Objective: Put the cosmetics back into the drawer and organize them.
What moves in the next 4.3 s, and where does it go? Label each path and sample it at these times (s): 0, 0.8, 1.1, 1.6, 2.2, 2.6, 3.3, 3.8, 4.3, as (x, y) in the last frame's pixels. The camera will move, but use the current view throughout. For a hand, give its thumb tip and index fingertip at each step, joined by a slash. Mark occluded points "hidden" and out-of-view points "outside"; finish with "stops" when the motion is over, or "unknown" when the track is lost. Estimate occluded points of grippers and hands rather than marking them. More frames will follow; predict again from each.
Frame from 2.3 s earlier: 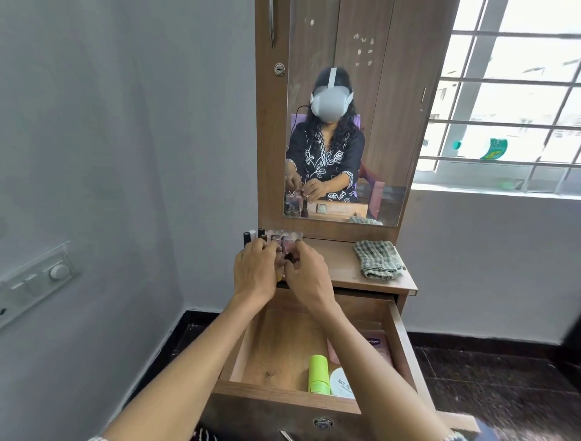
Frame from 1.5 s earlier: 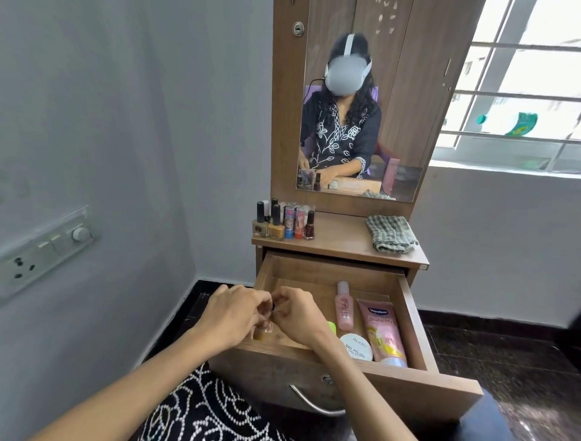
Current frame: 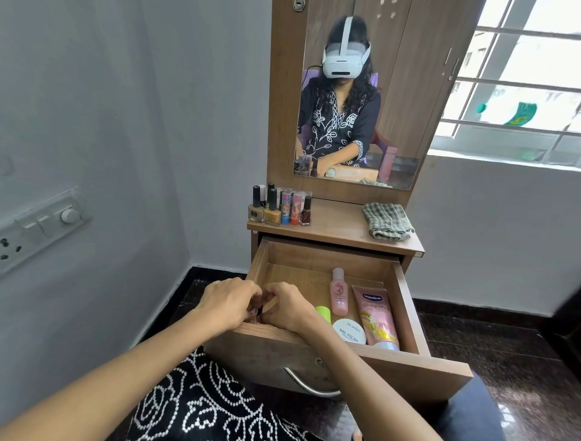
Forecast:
gold nail polish with black cap: (256, 206) (256, 206) (256, 206) (257, 206) (258, 205) (258, 222) (270, 309) (269, 313) (265, 315)
yellow nail polish with black cap: (272, 209) (272, 209) (272, 209) (272, 209) (269, 208) (272, 228) (284, 309) (281, 315) (278, 318)
left hand: (256, 306)/(262, 297) (258, 310)/(267, 293) (271, 270)/(266, 265) (249, 194)/(260, 158) (250, 194)/(256, 189) (258, 205)/(260, 203) (283, 299)/(274, 291) (273, 309)/(271, 305) (271, 314)/(267, 307)
right hand: (263, 314)/(258, 301) (276, 309)/(260, 298) (286, 277)/(275, 276) (273, 199)/(269, 179) (277, 200)/(268, 190) (281, 211)/(277, 206) (283, 297)/(284, 295) (277, 316)/(284, 312) (269, 323)/(274, 312)

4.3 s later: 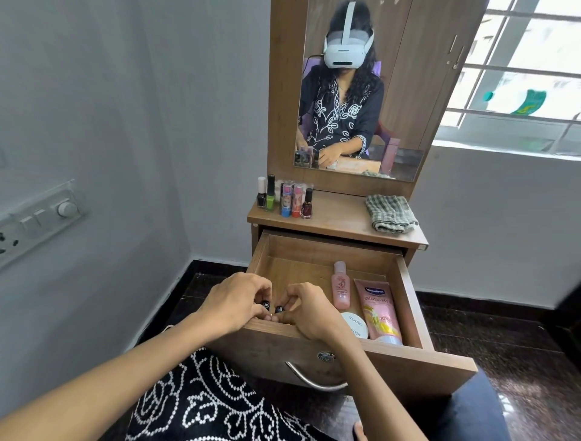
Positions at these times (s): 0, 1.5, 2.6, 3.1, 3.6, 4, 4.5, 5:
dark nail polish with white cap: (261, 193) (261, 193) (261, 193) (261, 193) (261, 193) (261, 193) (260, 190) (278, 232)
green nail polish with black cap: (270, 195) (270, 195) (270, 195) (270, 195) (270, 195) (270, 195) (261, 189) (288, 239)
left hand: (271, 308)/(267, 301) (271, 315)/(271, 302) (271, 317)/(275, 301) (272, 289)/(272, 274) (265, 189)/(258, 183) (252, 184)/(254, 164) (260, 185)/(260, 181) (284, 229)/(286, 221)
right hand: (270, 317)/(275, 307) (268, 317)/(273, 304) (263, 317)/(277, 302) (265, 292)/(276, 282) (266, 189)/(263, 178) (270, 182)/(262, 163) (270, 181)/(264, 175) (301, 234)/(289, 220)

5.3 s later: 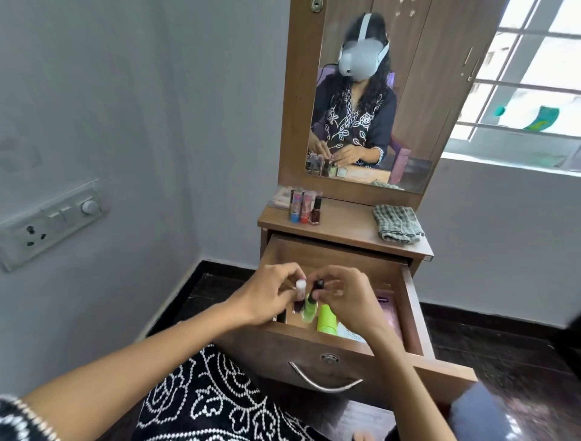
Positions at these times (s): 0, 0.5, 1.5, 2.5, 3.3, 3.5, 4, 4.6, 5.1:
dark nail polish with white cap: (300, 296) (297, 312) (293, 318) stops
green nail polish with black cap: (312, 304) (309, 315) (305, 319) stops
left hand: (304, 293)/(306, 288) (305, 312)/(305, 305) (300, 323)/(299, 317) (298, 320)/(299, 308) (301, 319)/(301, 306) (302, 317)/(303, 304) (303, 230)/(303, 226) (302, 202)/(304, 183) (298, 205)/(300, 188)
right hand: (319, 300)/(307, 288) (306, 314)/(305, 301) (300, 325)/(299, 313) (298, 325)/(298, 313) (295, 320)/(304, 308) (293, 315)/(304, 307) (309, 230)/(309, 231) (311, 200)/(303, 191) (305, 206)/(303, 200)

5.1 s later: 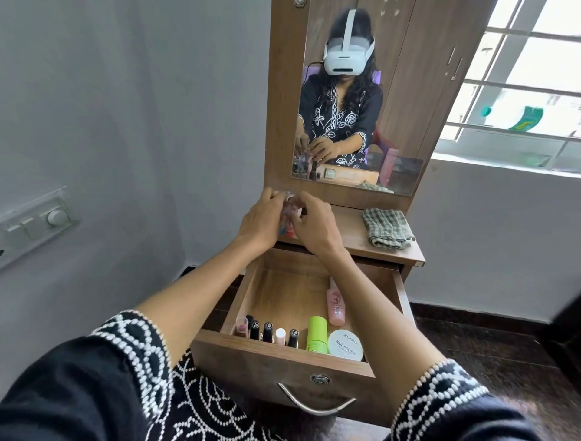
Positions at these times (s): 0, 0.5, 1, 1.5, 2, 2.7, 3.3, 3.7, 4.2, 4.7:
blue and purple lip balm tube: (284, 221) (259, 296) (255, 302) (251, 311) stops
coral pink lip balm tube: (292, 223) (270, 298) (264, 304) (261, 313) stops
left hand: (284, 213)/(286, 195) (258, 280)/(267, 280) (256, 294)/(261, 291) (251, 303)/(259, 294) (254, 304)/(261, 295) (261, 294)/(263, 299) (269, 286)/(266, 283) (274, 223)/(277, 220) (282, 214)/(285, 189) (275, 204)/(280, 197)
right hand: (291, 213)/(289, 207) (275, 291)/(266, 280) (263, 307)/(262, 301) (257, 315)/(258, 306) (266, 317)/(260, 307) (267, 314)/(261, 305) (274, 289)/(277, 283) (296, 226)/(295, 212) (295, 204)/(289, 195) (293, 203)/(288, 196)

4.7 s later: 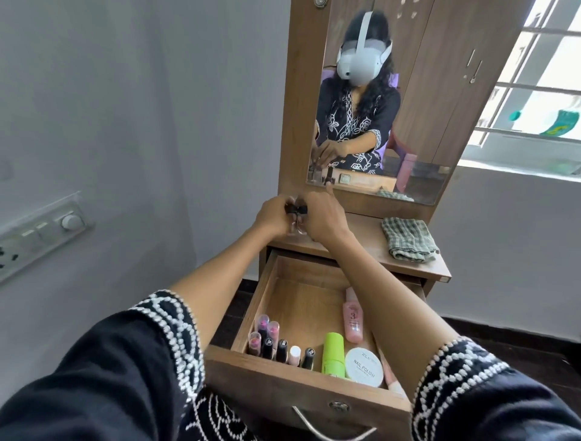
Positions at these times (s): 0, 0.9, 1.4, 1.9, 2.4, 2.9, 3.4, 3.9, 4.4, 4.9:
champagne glitter nail polish with wide black cap: (290, 218) (288, 328) (285, 334) stops
rose glitter nail polish with wide black cap: (301, 219) (300, 331) (298, 337) (298, 337) (298, 339) stops
maroon nail polish with black cap: (319, 228) (319, 228) (319, 228) (319, 228) (319, 228) (319, 228) (319, 228) (319, 228) (320, 227) (326, 240)
left hand: (289, 213)/(295, 206) (290, 327)/(297, 315) (281, 334)/(295, 326) (277, 333)/(291, 323) (273, 334)/(292, 324) (286, 333)/(293, 322) (292, 323)/(294, 317) (302, 281)/(301, 266) (306, 225)/(307, 212) (319, 238)/(330, 236)
right hand: (309, 213)/(304, 205) (300, 333)/(294, 320) (300, 342)/(294, 327) (306, 342)/(294, 330) (314, 345)/(293, 333) (299, 345)/(291, 329) (299, 334)/(291, 325) (322, 288)/(317, 275) (331, 232)/(325, 213) (336, 245)/(323, 226)

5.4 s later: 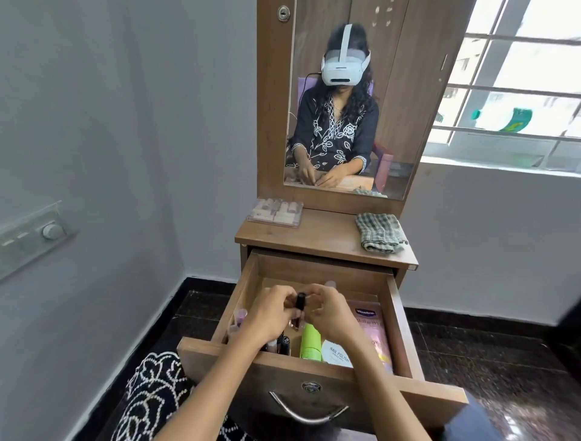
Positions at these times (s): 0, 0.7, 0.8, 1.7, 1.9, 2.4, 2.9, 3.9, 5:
maroon nail polish with black cap: (299, 308) (296, 325) (296, 326) (293, 333) stops
clear plastic box of artificial nails: (275, 212) (275, 212) (275, 212) (275, 212) (275, 212) (275, 212) (275, 212) (277, 211) (281, 229)
left hand: (298, 311)/(301, 304) (290, 319)/(300, 313) (291, 319)/(299, 316) (300, 318)/(302, 314) (301, 316)/(303, 310) (286, 284)/(281, 274) (265, 274)/(255, 264) (270, 219)/(245, 201) (262, 239)/(248, 232)
right hand: (319, 311)/(299, 297) (297, 334)/(297, 315) (296, 334)/(295, 315) (296, 345)/(294, 319) (299, 340)/(297, 314) (310, 311)/(307, 297) (313, 304)/(309, 290) (269, 221)/(293, 211) (303, 238)/(316, 224)

